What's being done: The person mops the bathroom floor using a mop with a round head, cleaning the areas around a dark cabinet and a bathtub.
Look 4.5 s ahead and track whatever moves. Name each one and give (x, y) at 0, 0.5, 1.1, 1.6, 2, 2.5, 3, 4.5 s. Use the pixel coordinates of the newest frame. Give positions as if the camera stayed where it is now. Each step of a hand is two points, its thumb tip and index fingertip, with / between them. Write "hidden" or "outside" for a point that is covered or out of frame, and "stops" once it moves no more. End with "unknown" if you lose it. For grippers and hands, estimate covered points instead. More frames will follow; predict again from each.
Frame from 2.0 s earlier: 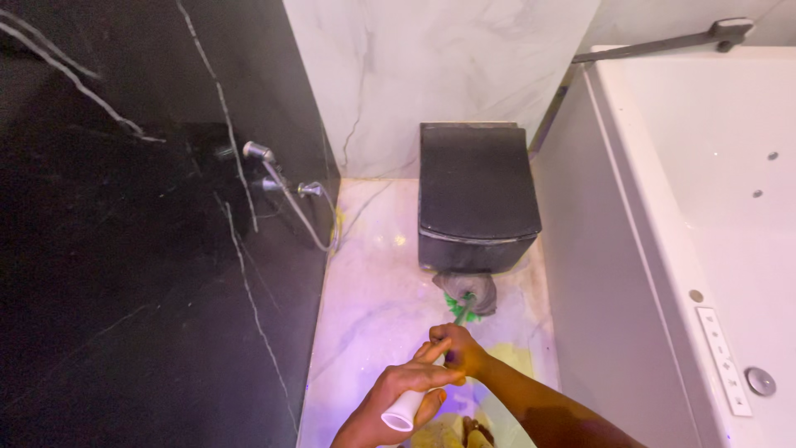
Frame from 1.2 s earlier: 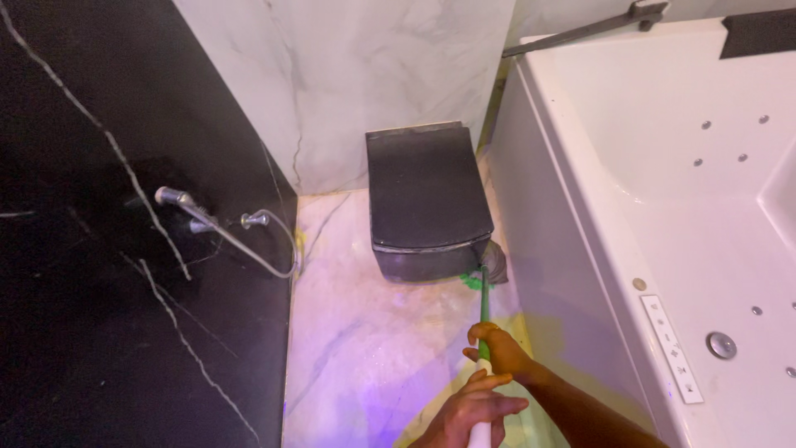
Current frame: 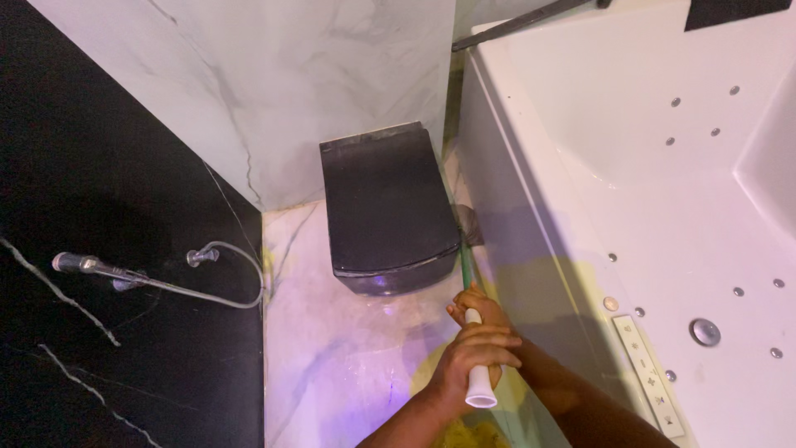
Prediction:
round-head mop with green and white handle: (470, 279) (472, 269) (474, 257) (478, 275) (485, 301) (492, 339) (498, 367) outside
left hand: (500, 369)/(513, 362) (510, 357)/(519, 348) (517, 347)/(523, 331) (534, 370)/(528, 365) (545, 404)/(533, 398) outside outside outside
right hand: (448, 308)/(461, 312) (453, 299)/(465, 296) (457, 297)/(475, 296) (462, 312)/(480, 311) (469, 337)/(489, 338) (476, 369)/(494, 368) (482, 398)/(496, 400) outside

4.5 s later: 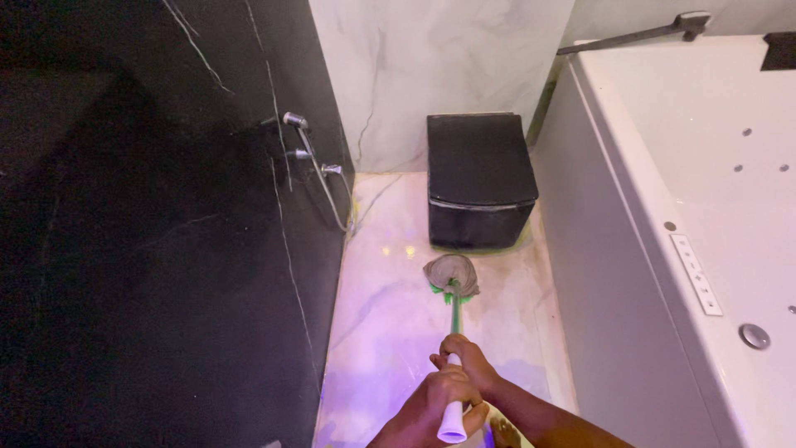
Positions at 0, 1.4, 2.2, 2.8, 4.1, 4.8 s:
round-head mop with green and white handle: (455, 324) (373, 331) (409, 337) (450, 335) (539, 334) (545, 331)
left hand: (486, 417)/(474, 397) (411, 401)/(401, 402) (448, 420)/(440, 419) (492, 424)/(483, 421) (595, 428)/(589, 421) (566, 367)/(561, 340)
right hand: (436, 360)/(448, 358) (367, 378)/(380, 374) (401, 383)/(407, 381) (441, 375)/(441, 377) (517, 358)/(521, 359) (576, 370)/(574, 331)

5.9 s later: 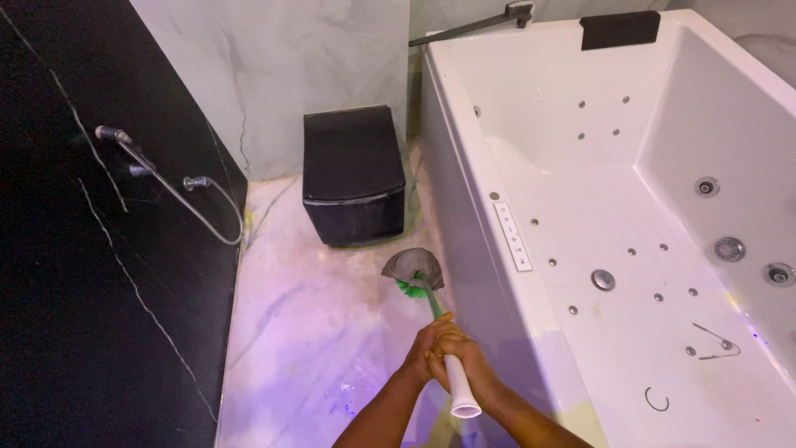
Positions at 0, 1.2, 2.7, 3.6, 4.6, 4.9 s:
round-head mop with green and white handle: (435, 309) (427, 322) (325, 341) (266, 369) (252, 380) (251, 362)
left hand: (456, 336)/(461, 340) (449, 356)/(445, 357) (359, 368)/(345, 374) (305, 388)/(290, 403) (289, 400)/(262, 372) (271, 401)/(245, 384)
right hand: (430, 360)/(442, 363) (412, 383)/(427, 382) (297, 416)/(318, 410) outside/(255, 444) (303, 404)/(293, 364) (276, 391)/(267, 370)

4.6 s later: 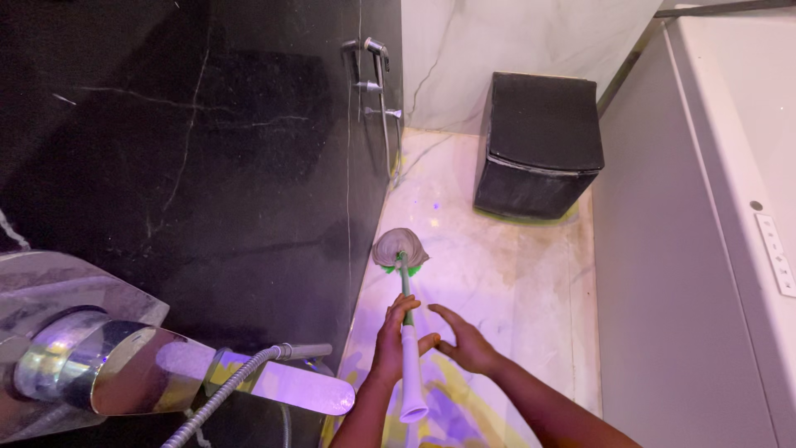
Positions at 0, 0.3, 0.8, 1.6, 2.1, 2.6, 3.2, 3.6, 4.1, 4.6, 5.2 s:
round-head mop with green and white handle: (407, 309) (409, 293) (406, 288) (412, 290) (441, 293) (486, 297) (541, 307) (568, 315) (579, 319) (599, 327) (607, 328)
left hand: (436, 338)/(417, 304) (444, 334)/(430, 311) (451, 342)/(431, 358) (453, 353)/(427, 355) (479, 368)/(453, 365) (521, 380)/(501, 370) (574, 397)/(557, 382) (604, 409)/(585, 394) (619, 416)/(603, 399) (635, 423)/(620, 407) (658, 412)/(634, 402)
right hand: (436, 346)/(433, 307) (408, 325)/(403, 304) (404, 300)/(406, 311) (399, 322)/(408, 323) (427, 327)/(433, 328) (463, 327)/(475, 331) (505, 334)/(521, 339) (529, 342)/(543, 347) (539, 344)/(556, 351) (555, 347)/(569, 354) (568, 357)/(578, 353)

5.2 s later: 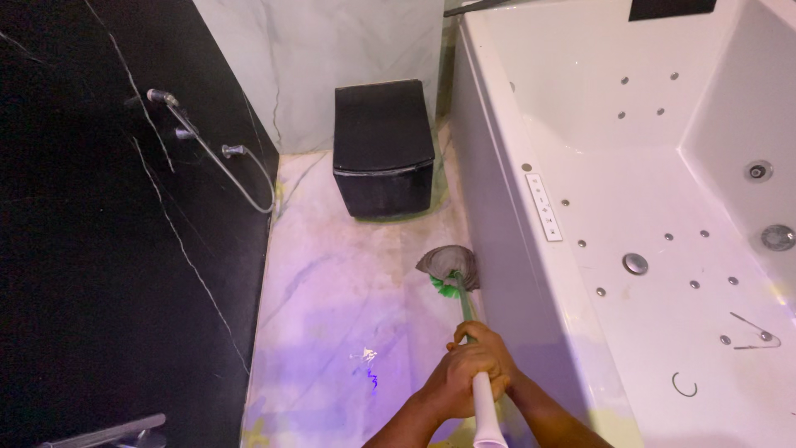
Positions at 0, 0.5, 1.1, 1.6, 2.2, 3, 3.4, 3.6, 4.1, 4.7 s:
round-head mop with green and white handle: (468, 314) (471, 314) (429, 314) (379, 317) (318, 329) (279, 348) (275, 353) (278, 355) (300, 358) (339, 361)
left hand: (505, 383)/(485, 380) (514, 399)/(489, 393) (462, 399)/(444, 396) (405, 396)/(385, 396) (344, 399)/(327, 405) (302, 416)/(279, 427) (296, 425)/(275, 430) (307, 435)/(286, 436) (332, 443)/(309, 446) outside
right hand: (449, 350)/(459, 343) (458, 340)/(466, 330) (419, 342)/(431, 345) (381, 348)/(384, 342) (327, 361)/(330, 360) (293, 383)/(301, 381) (294, 375)/(300, 379) (292, 374)/(300, 381) (311, 385)/(315, 394) (345, 385)/(350, 397)

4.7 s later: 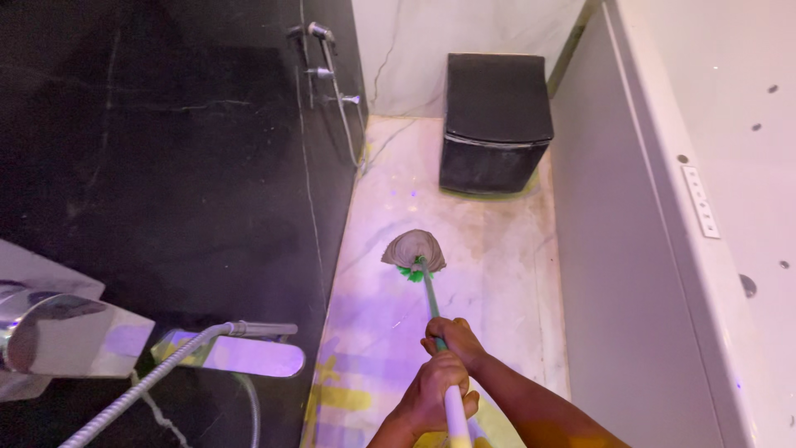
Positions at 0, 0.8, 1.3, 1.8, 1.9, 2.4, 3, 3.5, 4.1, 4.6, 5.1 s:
round-head mop with green and white handle: (434, 309) (508, 320) (543, 327) (564, 336) (563, 336) (568, 339) (543, 341) (499, 339) (446, 333) (402, 330) (369, 337)
left hand: (469, 397)/(452, 393) (540, 417)/(527, 411) (572, 429)/(561, 419) (588, 440)/(576, 426) (593, 438)/(578, 425) outside/(621, 442) outside/(562, 439) (521, 446)/(505, 439) (475, 440)/(454, 440) (437, 430)/(414, 435) (414, 431)/(389, 442)
right hand: (428, 332)/(433, 344) (495, 357)/(499, 356) (524, 362)/(528, 359) (537, 366)/(541, 363) (537, 365)/(543, 365) (537, 364)/(553, 375) (518, 372)/(531, 381) (491, 357)/(497, 367) (439, 360)/(448, 368) (402, 360)/(410, 362) (374, 372)/(385, 373)

